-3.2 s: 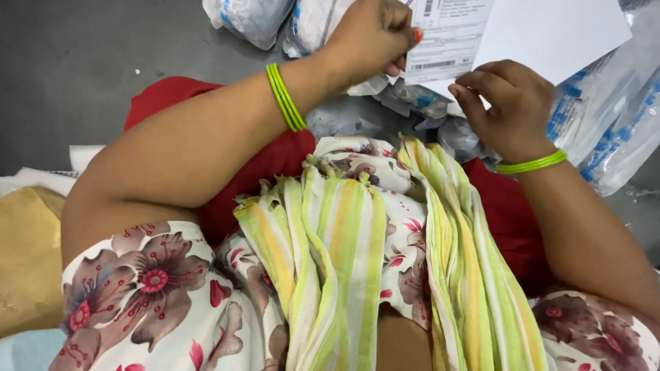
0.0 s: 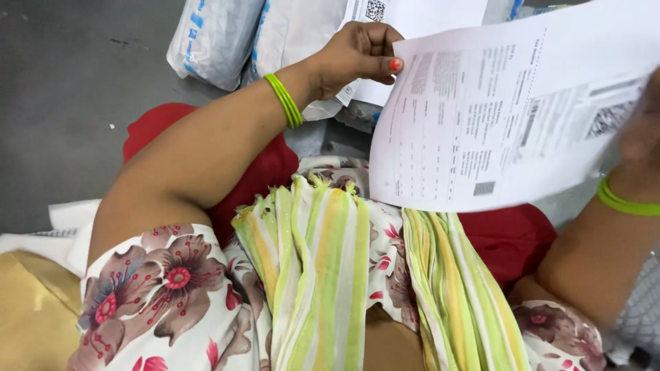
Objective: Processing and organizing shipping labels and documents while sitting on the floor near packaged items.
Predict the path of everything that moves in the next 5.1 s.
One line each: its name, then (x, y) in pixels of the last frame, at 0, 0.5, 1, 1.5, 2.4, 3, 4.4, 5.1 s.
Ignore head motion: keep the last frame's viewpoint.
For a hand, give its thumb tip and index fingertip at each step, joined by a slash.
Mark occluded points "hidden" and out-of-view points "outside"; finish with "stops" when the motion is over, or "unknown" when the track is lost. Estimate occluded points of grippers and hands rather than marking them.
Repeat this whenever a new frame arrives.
printed shipping label and invoice sheet: (505, 118) (476, 89) (449, 87) (402, 129) (432, 108) (439, 120) (455, 62) hidden
left hand: (402, 67)/(408, 56) (371, 8)/(373, 7) outside (456, 71)/(464, 67) (449, 76)/(455, 47) (450, 81)/(470, 43) (438, 27)/(430, 25) (495, 109)/(509, 79)

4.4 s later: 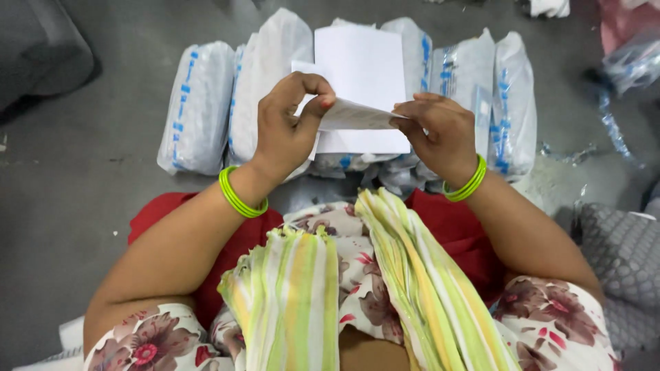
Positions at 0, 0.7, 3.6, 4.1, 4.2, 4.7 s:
printed shipping label and invoice sheet: (359, 115) hidden (204, 79) (210, 65) (207, 67) (310, 145)
left hand: (331, 98)/(326, 97) (395, 142)/(393, 119) (127, 54)/(136, 60) (145, 38)/(149, 46) (150, 37)/(153, 43) (297, 114)/(296, 115)
right hand: (393, 119)/(399, 114) (389, 125)/(396, 83) unknown

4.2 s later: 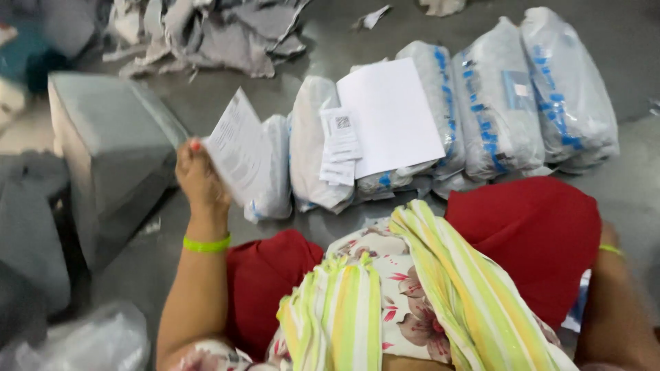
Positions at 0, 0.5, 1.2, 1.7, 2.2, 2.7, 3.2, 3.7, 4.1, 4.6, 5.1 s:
printed shipping label and invoice sheet: (238, 146) (316, 179) (345, 160) (342, 146) (350, 178) (347, 177) (351, 177) (357, 196) (346, 207) (347, 202) (357, 193)
left hand: (199, 141)/(204, 143) (298, 158)/(300, 159) (305, 153)/(292, 137) (310, 152)/(304, 138) (307, 158)/(308, 150) (296, 169)/(308, 167) (324, 178)/(320, 155) (349, 182)/(348, 167) (343, 182)/(344, 171) (337, 168)/(346, 163) (333, 167)/(362, 168)

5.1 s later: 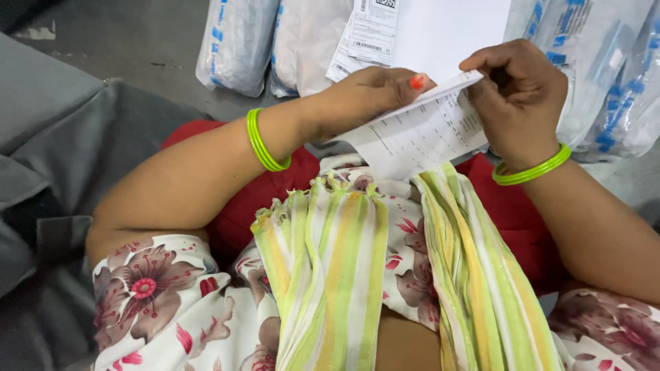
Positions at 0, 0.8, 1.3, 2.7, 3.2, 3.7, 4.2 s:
printed shipping label and invoice sheet: (418, 129) (421, 127) (420, 115) (434, 64) (423, 64) (423, 73) (408, 70)
left hand: (421, 84)/(435, 97) (402, 117)/(412, 94) (408, 113)/(403, 94) (390, 52)/(386, 51) (368, 54)/(382, 33) (366, 32)/(381, 29) (370, 45)/(383, 20)
right hand: (477, 79)/(471, 76) (476, 77)/(472, 69) (463, 82)/(476, 61) (527, 8)/(527, 15) (470, 55)/(481, 34) (491, 43)/(482, 62) (489, 54)/(472, 68)

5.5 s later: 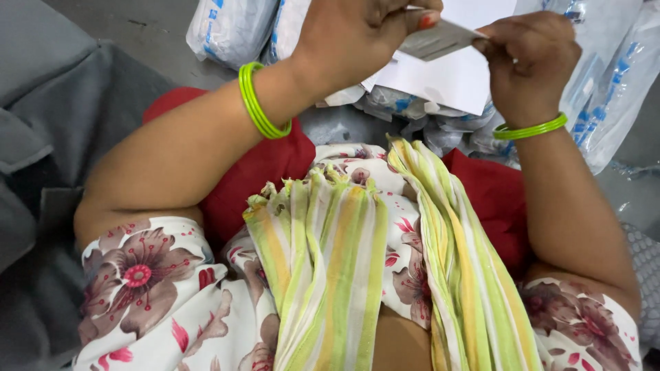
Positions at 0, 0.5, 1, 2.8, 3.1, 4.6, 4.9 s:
printed shipping label and invoice sheet: (438, 39) (426, 21) (417, 8) (394, 49) (384, 45) (390, 36) (390, 36)
folded shipping label: hidden (398, 33) (392, 14) hidden hidden hidden hidden
bunch of folded shipping labels: (366, 68) (366, 68) (369, 52) hidden (601, 89) stops
stack of white paper sheets: (443, 77) (443, 77) (443, 77) (443, 77) (443, 77) (526, 77) (527, 82)

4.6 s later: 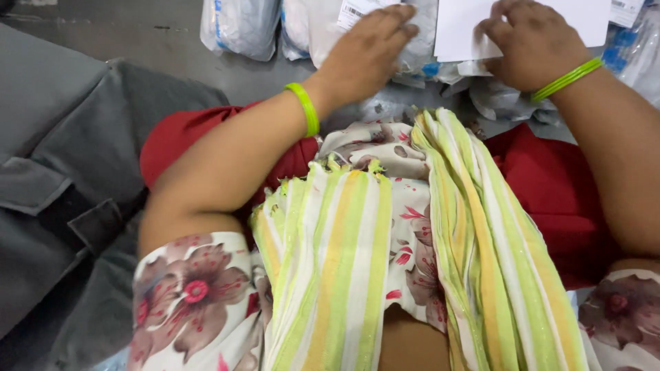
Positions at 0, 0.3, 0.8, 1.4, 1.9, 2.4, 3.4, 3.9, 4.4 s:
left hand: (396, 65)/(415, 31) (428, 56)/(452, 32) (443, 56)/(455, 44) outside (460, 1)/(459, 2) (460, 12)/outside (450, 11)/outside (430, 62)/(455, 26) (433, 61)/(456, 25)
right hand: (485, 66)/(485, 33) (487, 69)/(478, 36) (494, 57)/(493, 27) (507, 34)/(513, 18) (496, 41)/(500, 29) (488, 61)/(492, 30) (543, 6)/outside (611, 43)/(600, 37) (593, 52)/(583, 46)

